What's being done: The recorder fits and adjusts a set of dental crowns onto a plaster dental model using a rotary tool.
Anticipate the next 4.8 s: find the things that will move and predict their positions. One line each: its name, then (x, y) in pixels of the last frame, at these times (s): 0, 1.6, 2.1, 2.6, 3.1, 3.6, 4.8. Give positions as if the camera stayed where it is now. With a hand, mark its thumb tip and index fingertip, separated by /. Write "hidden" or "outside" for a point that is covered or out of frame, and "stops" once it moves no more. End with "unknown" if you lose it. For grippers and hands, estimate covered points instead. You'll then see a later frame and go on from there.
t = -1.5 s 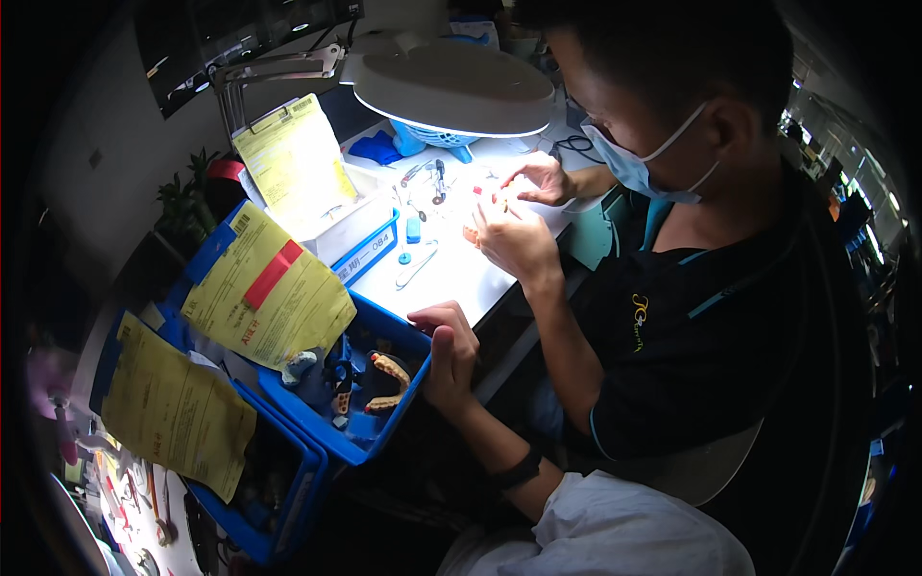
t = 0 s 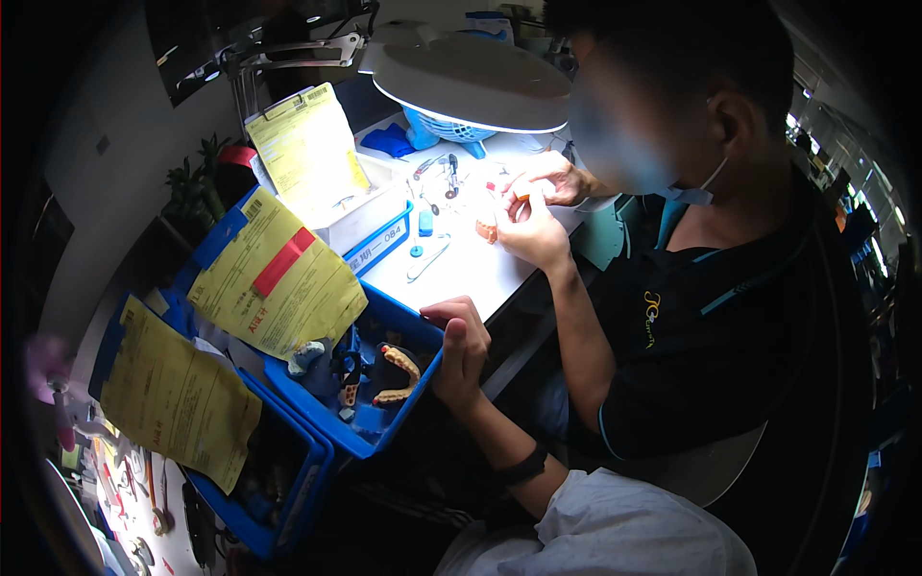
orange dental model: hidden (432, 395) (467, 342) (373, 470) (344, 505) (343, 497) (362, 482)
small white dental crown: hidden hidden hidden hidden (348, 507) (343, 497) (362, 484)
left hand: (242, 562)/(235, 550) outside unknown
right hand: (456, 317)/(428, 312) (433, 393)/(416, 364) (478, 370)/(480, 324) (378, 481)/(377, 438) (357, 504)/(340, 492) (361, 492)/(342, 481) (379, 479)/(361, 462)

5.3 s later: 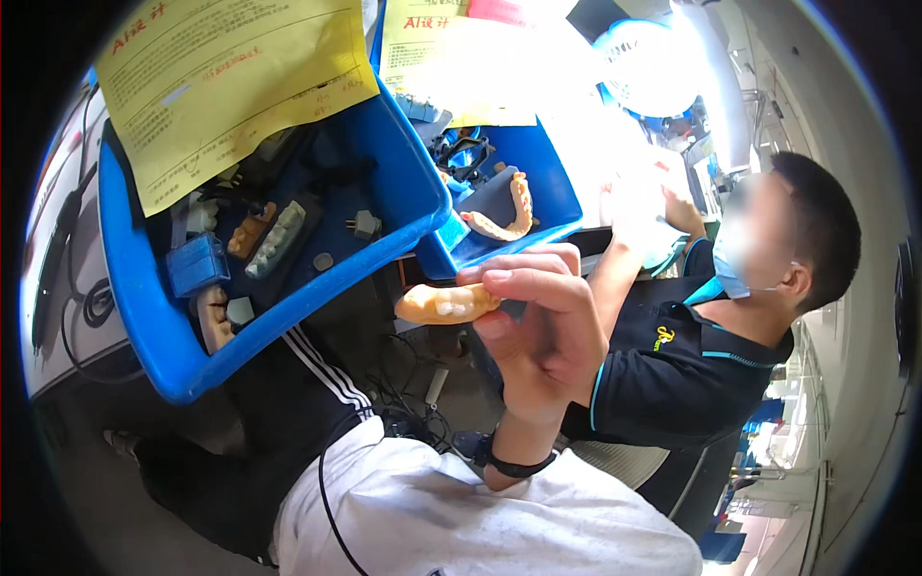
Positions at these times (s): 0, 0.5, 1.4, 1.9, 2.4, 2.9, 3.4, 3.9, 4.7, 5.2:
orange dental model: (447, 304) (450, 300) (466, 299) (455, 301) (427, 329) (262, 530) hidden hidden hidden hidden
small white dental crown: (444, 308) (448, 303) (466, 303) (457, 302) (426, 331) hidden hidden hidden hidden hidden
right hand: (461, 309)/(486, 276) (461, 312)/(487, 273) (485, 311)/(516, 264) (468, 314)/(493, 279) (443, 338)/(462, 307) (290, 516)/(267, 518) (143, 501)/(102, 469) unknown

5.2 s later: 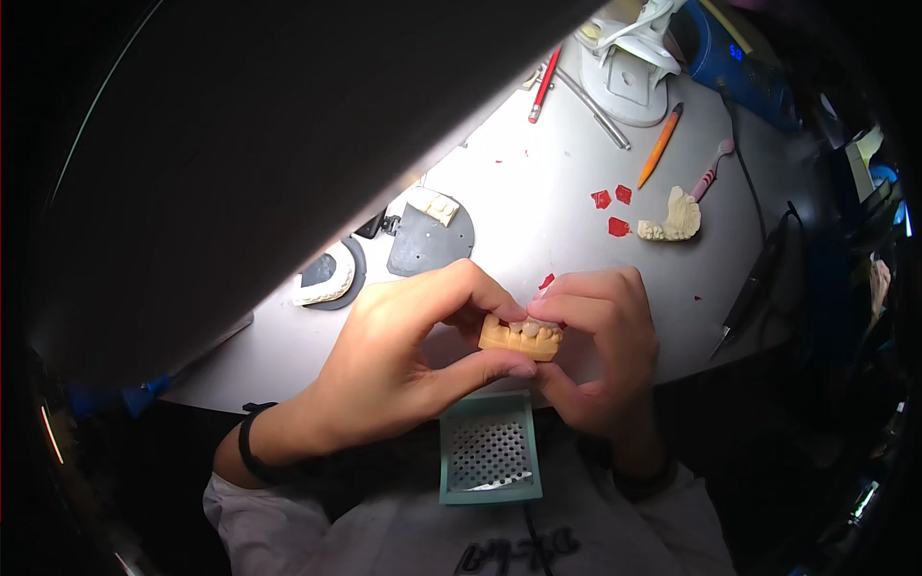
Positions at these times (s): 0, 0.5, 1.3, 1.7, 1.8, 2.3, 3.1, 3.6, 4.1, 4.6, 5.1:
left hand: (512, 376)/(505, 321) (498, 369)/(513, 310) (498, 360)/(520, 311) (494, 363)/(508, 297) (498, 361)/(510, 301) (497, 365)/(512, 304) (503, 362)/(515, 300) (498, 363)/(509, 303) (502, 361)/(507, 306) (501, 362)/(509, 313) (506, 363)/(510, 312)

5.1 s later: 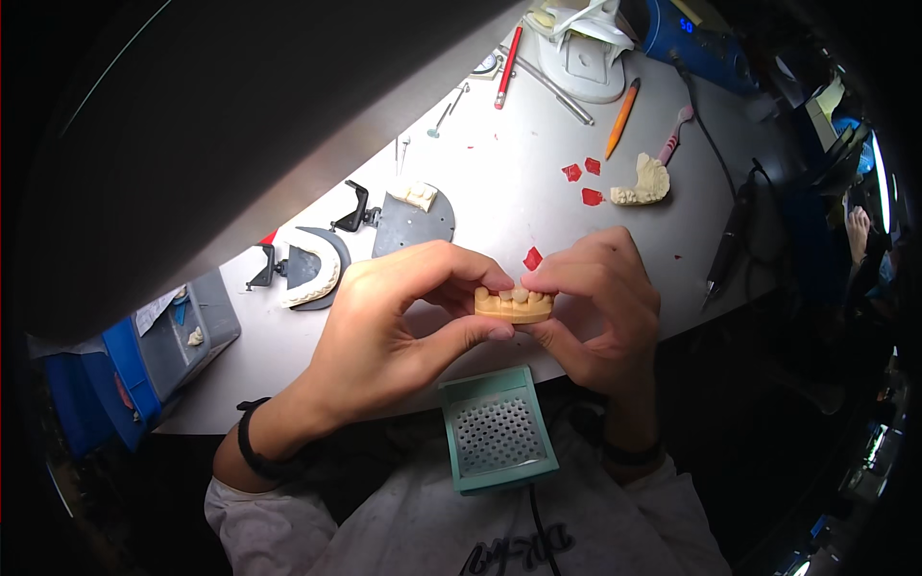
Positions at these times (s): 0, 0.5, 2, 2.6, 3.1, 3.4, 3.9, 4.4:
orange dental model: (513, 307) (509, 298) (502, 281) stops
small white dental crown: (506, 295) (503, 289) (486, 293) (493, 312) stops
black rotary handpiece: (729, 245) (729, 245) (729, 245) (657, 320) (609, 372) stops
left hand: (501, 337)/(499, 286) (497, 318)/(496, 278) (471, 315)/(468, 271) (485, 345)/(465, 316) (495, 351)/(464, 319) (498, 353)/(461, 318) (491, 345)/(473, 318) (494, 351)/(458, 316)
right hand: (529, 316)/(536, 285) (522, 313)/(532, 284) (715, 252)/(731, 238) (686, 379)/(670, 290) (543, 394)/(565, 328) (537, 389)/(557, 326) (529, 387)/(554, 326) (525, 383)/(551, 327)

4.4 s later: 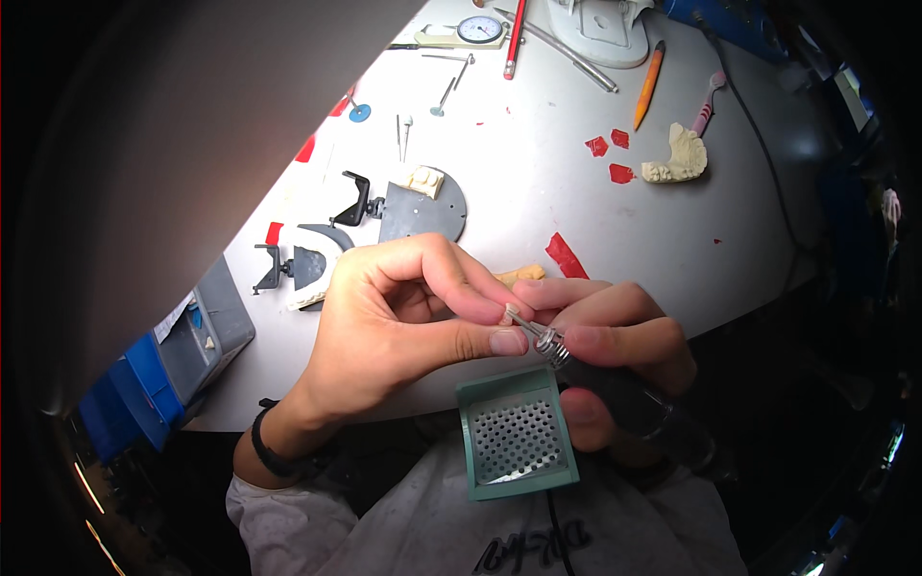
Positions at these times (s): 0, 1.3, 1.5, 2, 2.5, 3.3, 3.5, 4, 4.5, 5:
orange dental model: (520, 275) (520, 275) (520, 275) (520, 275) (520, 275) (520, 275) (526, 279) (524, 281) (528, 281) (543, 310)
small white dental crown: (510, 314) (508, 315) (509, 318) (510, 319) (478, 273) (496, 285) (499, 286) (506, 290) (513, 295) (521, 300)
black rotary handpiece: (631, 399) (636, 406) (638, 409) (649, 410) (769, 313) (787, 226) (785, 225) (767, 233) stops
left hand: (512, 354)/(468, 319) (504, 343)/(482, 314) (504, 349)/(483, 321) (506, 345)/(488, 320) (467, 286)/(470, 263) (486, 299)/(485, 279) (488, 299)/(489, 277) (486, 301)/(489, 269) (490, 299)/(488, 282) (516, 342)/(509, 289)
right hand: (544, 392)/(573, 331) (547, 396)/(571, 336) (547, 400)/(566, 339) (558, 399)/(575, 336) (782, 265)/(765, 267) (767, 226)/(770, 216) (764, 221)/(769, 212) (728, 228)/(759, 193) (546, 293)/(542, 272) (555, 327)/(564, 285)

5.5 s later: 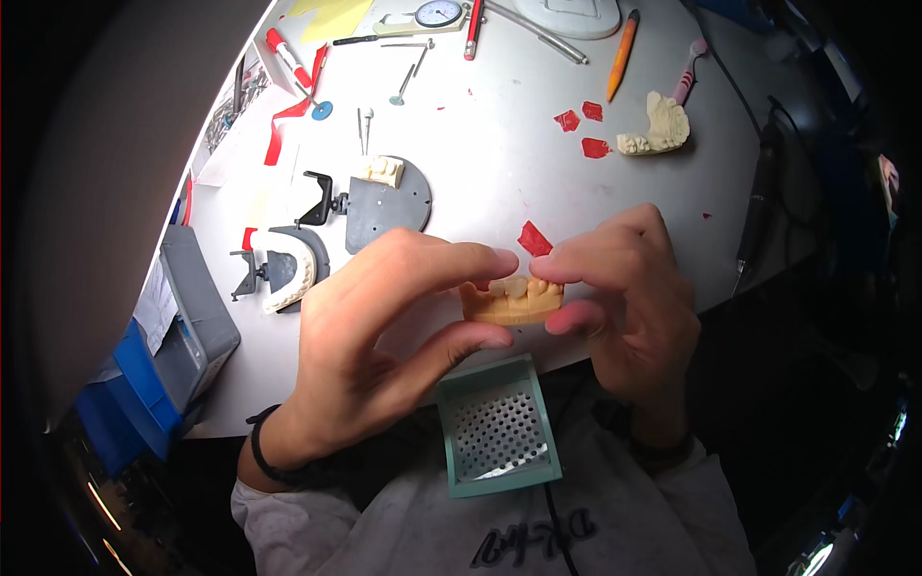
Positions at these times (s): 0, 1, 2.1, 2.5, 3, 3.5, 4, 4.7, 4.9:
orange dental model: (511, 304) (505, 306) (481, 309) (509, 324) (538, 321) (500, 316) (512, 334) (548, 334) (550, 334)
small white dental crown: (498, 288) (501, 291) (503, 320) (525, 317) hidden hidden hidden hidden hidden
left hand: (493, 352)/(491, 265) (488, 356)/(478, 276) (489, 338)/(500, 233) (499, 340)/(513, 276) (499, 342)/(514, 289) (491, 353)/(473, 277) (503, 375)/(491, 311) (510, 360)/(519, 314) (511, 357)/(525, 312)
right hand: (535, 321)/(542, 274) (535, 320)/(542, 268) (507, 344)/(521, 291) (529, 329)/(555, 295) (529, 328)/(547, 299) (528, 331)/(519, 305) (526, 331)/(524, 315) (526, 341)/(566, 317) (524, 339)/(569, 318)

